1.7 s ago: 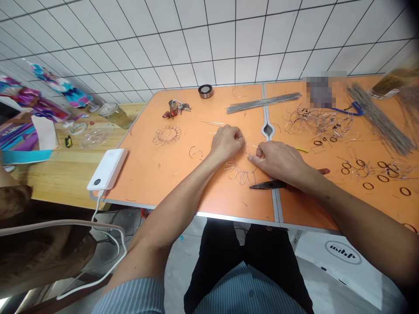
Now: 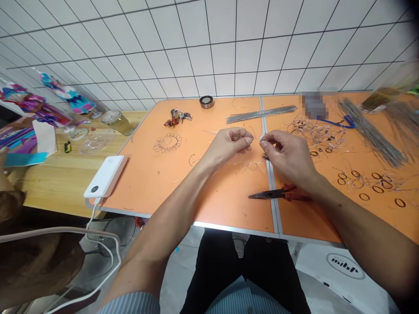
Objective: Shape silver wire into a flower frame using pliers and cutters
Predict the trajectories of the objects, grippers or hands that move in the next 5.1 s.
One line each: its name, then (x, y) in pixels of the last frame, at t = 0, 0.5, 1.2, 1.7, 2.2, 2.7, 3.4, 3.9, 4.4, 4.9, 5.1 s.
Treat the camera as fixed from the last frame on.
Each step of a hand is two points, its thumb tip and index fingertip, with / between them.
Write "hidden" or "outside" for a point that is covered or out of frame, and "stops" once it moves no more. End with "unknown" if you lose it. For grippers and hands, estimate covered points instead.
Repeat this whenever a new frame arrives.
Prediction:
right hand: (264, 143)/(259, 146) (264, 144)/(259, 148) (261, 141)/(262, 147) (260, 143)/(264, 148) (260, 145)/(261, 148) (261, 145)/(263, 148) (259, 144)/(263, 146) (259, 145)/(260, 148) (258, 145)/(261, 148) (272, 124)/(270, 137) (279, 120)/(271, 134)

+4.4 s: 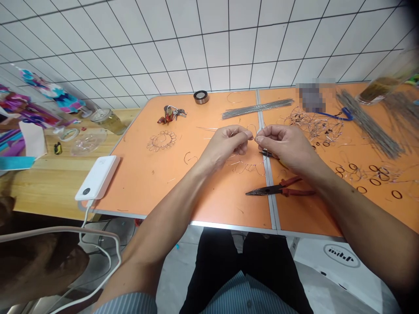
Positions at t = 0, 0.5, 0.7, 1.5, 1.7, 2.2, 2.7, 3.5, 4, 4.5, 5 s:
curved silver wire loop: (247, 149) (247, 149) (247, 147) (248, 141) (247, 141) (249, 139) (249, 140) (249, 141) (258, 162) stops
left hand: (255, 134)/(248, 141) (253, 138)/(247, 139) (255, 137)/(250, 138) (254, 139)/(250, 141) (254, 138)/(249, 141) (251, 133)/(247, 136) (255, 134)/(249, 137) (257, 137)/(251, 142) (270, 145)/(253, 149) (269, 146)/(254, 148) (267, 142)/(252, 145)
right hand: (255, 140)/(257, 143) (268, 118)/(266, 131) (276, 113)/(268, 129) (257, 140)/(259, 144) (257, 140)/(258, 143) (260, 135)/(260, 138) (259, 134)/(260, 138) (254, 138)/(257, 139) (259, 142)/(259, 140) stops

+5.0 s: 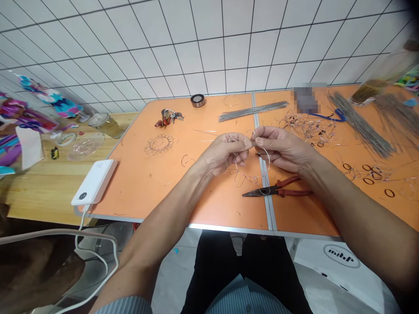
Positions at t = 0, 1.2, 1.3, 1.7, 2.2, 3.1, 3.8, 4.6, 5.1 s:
curved silver wire loop: (252, 163) (251, 162) (251, 162) (242, 146) (241, 152) (245, 155) (243, 153) (241, 151) (246, 154)
left hand: (260, 144)/(247, 147) (263, 145)/(247, 149) (262, 144)/(246, 147) (252, 127)/(242, 137) (251, 131)/(241, 139) (254, 134)/(240, 137) (247, 135)/(241, 141) (248, 135)/(243, 143) (252, 129)/(245, 139)
right hand: (253, 141)/(255, 140) (248, 142)/(261, 147) (249, 141)/(261, 147) (252, 139)/(256, 143) (249, 140)/(254, 145) (249, 140)/(255, 145) (250, 139)/(253, 143) stops

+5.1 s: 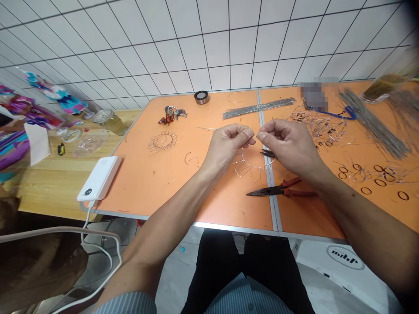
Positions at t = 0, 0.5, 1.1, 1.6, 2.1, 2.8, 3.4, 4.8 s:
left hand: (259, 127)/(250, 138) (255, 133)/(251, 138) (261, 143)/(255, 148) (260, 144)/(257, 143) (262, 137)/(251, 140) (253, 134)/(250, 136) stops
right hand: (257, 136)/(259, 140) (257, 131)/(262, 138) (285, 99)/(275, 122) (270, 113)/(266, 127) (265, 125)/(273, 124) (272, 127)/(273, 127) (271, 129)/(271, 129) (275, 122)/(281, 122)

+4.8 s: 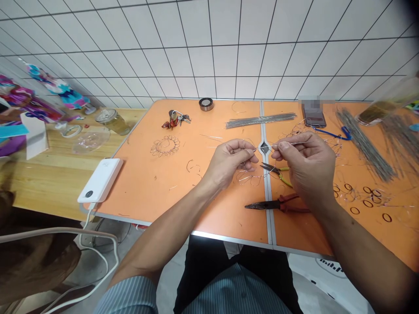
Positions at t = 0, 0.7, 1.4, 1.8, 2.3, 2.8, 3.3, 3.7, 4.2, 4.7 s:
curved silver wire loop: (251, 166) (250, 167) (248, 166) (254, 171) (259, 173) (261, 173) (257, 166) (250, 162) stops
left hand: (256, 152)/(252, 151) (255, 152)/(252, 150) (254, 151)/(251, 150) (258, 161)/(258, 157) (263, 173)/(262, 173) (275, 168)/(263, 173) (265, 157)/(257, 161) (260, 148)/(251, 151) (259, 150)/(252, 154) (257, 148)/(250, 153)
right hand: (277, 144)/(282, 146) (271, 155)/(271, 159) (271, 157)/(268, 163) (275, 149)/(274, 150) (263, 151)/(262, 150) (262, 149)/(262, 148) (263, 146)/(263, 145) (254, 157)/(255, 157) (254, 157)/(256, 159) (256, 163)/(256, 164)

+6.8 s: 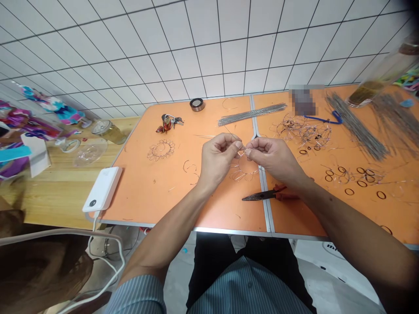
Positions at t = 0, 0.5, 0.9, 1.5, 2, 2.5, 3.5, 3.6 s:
curved silver wire loop: (240, 159) (236, 157) (233, 154) (234, 156) (233, 155) (231, 150) (227, 147) (226, 147)
yellow-handled pliers: (267, 162) (267, 162) (273, 162) (273, 164) (273, 153) (262, 140) (257, 136) (256, 137)
left hand: (250, 140)/(240, 145) (245, 137)/(236, 142) (239, 136)/(231, 141) (241, 139)/(233, 141) (242, 137)/(233, 141) (239, 135)/(231, 140) (234, 133)/(227, 138) (233, 133)/(227, 138)
right hand: (245, 152)/(247, 155) (254, 142)/(254, 139) (278, 164)/(282, 162) (276, 169)/(274, 169) (269, 161)/(269, 159) (257, 145)/(253, 146) (247, 140)/(249, 142) (248, 141)/(250, 142)

